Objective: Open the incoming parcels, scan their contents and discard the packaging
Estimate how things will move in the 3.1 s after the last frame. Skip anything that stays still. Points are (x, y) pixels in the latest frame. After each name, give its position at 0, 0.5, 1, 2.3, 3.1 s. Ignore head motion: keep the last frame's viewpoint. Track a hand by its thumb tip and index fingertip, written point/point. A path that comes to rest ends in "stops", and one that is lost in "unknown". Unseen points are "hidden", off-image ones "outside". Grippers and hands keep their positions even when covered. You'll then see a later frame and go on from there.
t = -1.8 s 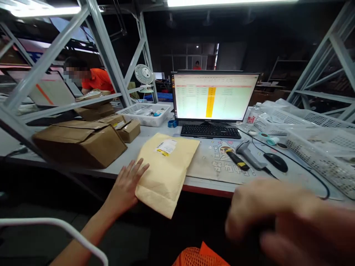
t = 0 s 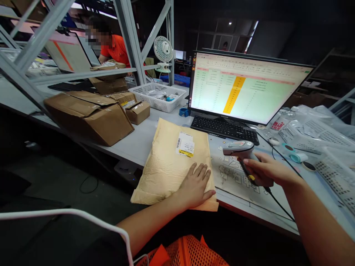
gray handheld barcode scanner: (245, 154) (232, 134) (230, 138) hidden (261, 162)
left hand: (217, 190)/(210, 170) (215, 198)/(212, 175) (215, 198)/(212, 176) (213, 197)/(212, 176) (172, 201)/(195, 186)
right hand: (241, 159)/(244, 163) (229, 142)/(235, 147) (226, 146)/(231, 149) (236, 133)/(241, 130) (254, 166)/(253, 158)

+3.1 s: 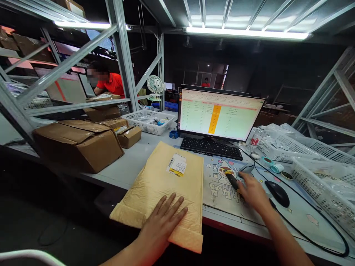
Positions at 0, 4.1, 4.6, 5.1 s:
yellow padded envelope: (165, 192) hidden hidden (141, 168)
gray handheld barcode scanner: (246, 176) (252, 180) stops
right hand: (240, 181)/(239, 173) (275, 190)/(277, 183) stops

